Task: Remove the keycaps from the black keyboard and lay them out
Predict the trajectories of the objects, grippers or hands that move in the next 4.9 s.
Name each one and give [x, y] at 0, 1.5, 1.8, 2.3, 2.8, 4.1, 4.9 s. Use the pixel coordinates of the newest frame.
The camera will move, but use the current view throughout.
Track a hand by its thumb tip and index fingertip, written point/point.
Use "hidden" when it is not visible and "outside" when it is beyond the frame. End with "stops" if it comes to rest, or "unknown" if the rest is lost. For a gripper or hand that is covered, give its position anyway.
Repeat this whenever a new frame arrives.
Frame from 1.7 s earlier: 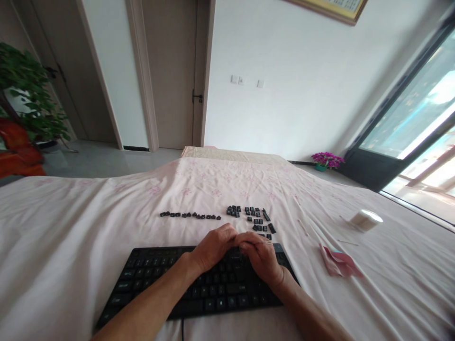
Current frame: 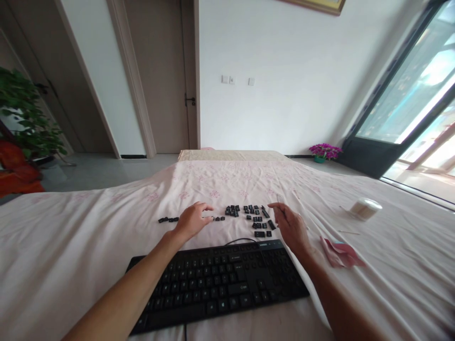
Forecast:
wire keycap puller: [283, 213] [239, 207] hidden hidden hidden hidden [239, 202]
left hand: [210, 218]/[213, 211] [140, 245]/[147, 245] stops
right hand: [276, 208]/[269, 207] [238, 212]/[237, 209] [239, 214]/[239, 212] [241, 214]/[240, 212] [232, 212]/[232, 212] [230, 214]/[228, 212] [236, 204]/[235, 205]

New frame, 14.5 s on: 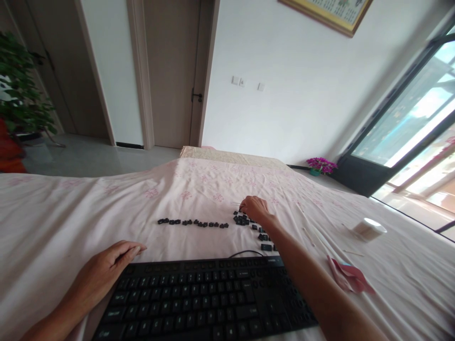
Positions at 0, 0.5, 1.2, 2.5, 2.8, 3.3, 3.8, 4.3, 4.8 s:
wire keycap puller: hidden hidden [236, 210] [217, 237] [190, 249] [117, 269] [116, 265] [119, 264] [109, 282]
left hand: [138, 249]/[143, 250] [138, 249]/[143, 250] [138, 249]/[143, 250] [134, 257]/[143, 259] [128, 259]/[140, 258] [117, 269]/[130, 262] [116, 272]/[124, 272] [114, 277]/[120, 278] [117, 288]/[126, 281]
right hand: [243, 208]/[241, 209] [242, 209]/[241, 210] [237, 213]/[236, 214] [208, 235]/[206, 236] [188, 237]/[182, 245] [115, 257]/[109, 269] [107, 259]/[103, 275] [104, 266]/[102, 283] [107, 273]/[100, 291]

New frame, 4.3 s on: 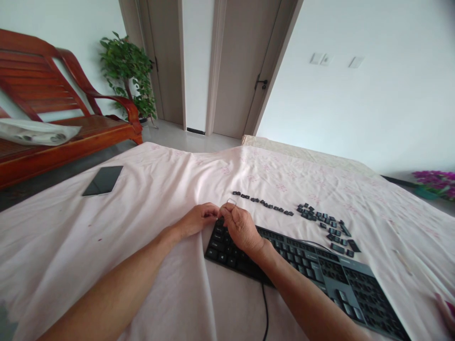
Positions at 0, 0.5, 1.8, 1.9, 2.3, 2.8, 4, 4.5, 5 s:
wire keycap puller: [228, 210] [227, 218] [260, 213] [262, 213] [262, 212] [259, 211] [221, 214] [232, 222] [262, 208]
left hand: [220, 218]/[221, 221] [224, 224]/[226, 223] [233, 185]/[233, 186] [235, 186]/[235, 188] [238, 188]/[237, 191] [237, 187]/[234, 191] [227, 226]/[224, 225] [231, 224]/[227, 222] [234, 195]/[235, 193]
right hand: [221, 208]/[219, 218] [228, 211]/[220, 220] [268, 203]/[254, 212] [268, 203]/[254, 211] [268, 203]/[254, 211] [266, 204]/[254, 205] [225, 213]/[221, 222] [237, 216]/[228, 221] [271, 204]/[257, 206]

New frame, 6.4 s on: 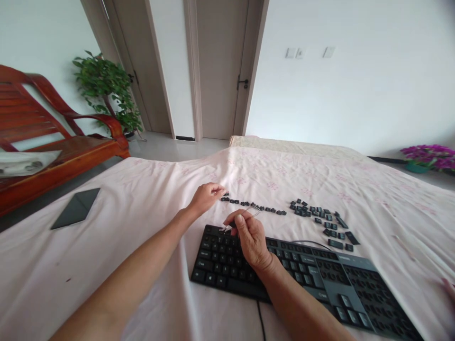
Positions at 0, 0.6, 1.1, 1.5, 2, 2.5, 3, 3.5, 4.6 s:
wire keycap puller: [234, 224] [217, 233] [226, 238] [238, 224] [252, 210] [254, 208] [251, 210] [242, 219] [227, 241]
left hand: [226, 191]/[227, 192] [223, 245]/[219, 241] [224, 245]/[221, 239] [225, 226]/[225, 227] [231, 194]/[233, 192] [233, 192]/[233, 191] [233, 193]/[232, 193] [231, 189]/[233, 187] [231, 244]/[229, 240]
right hand: [239, 214]/[227, 222] [215, 230]/[211, 239] [228, 226]/[221, 237] [228, 230]/[218, 231] [261, 204]/[248, 207] [264, 202]/[251, 206] [261, 203]/[247, 207] [247, 210]/[234, 217] [231, 231]/[225, 241]

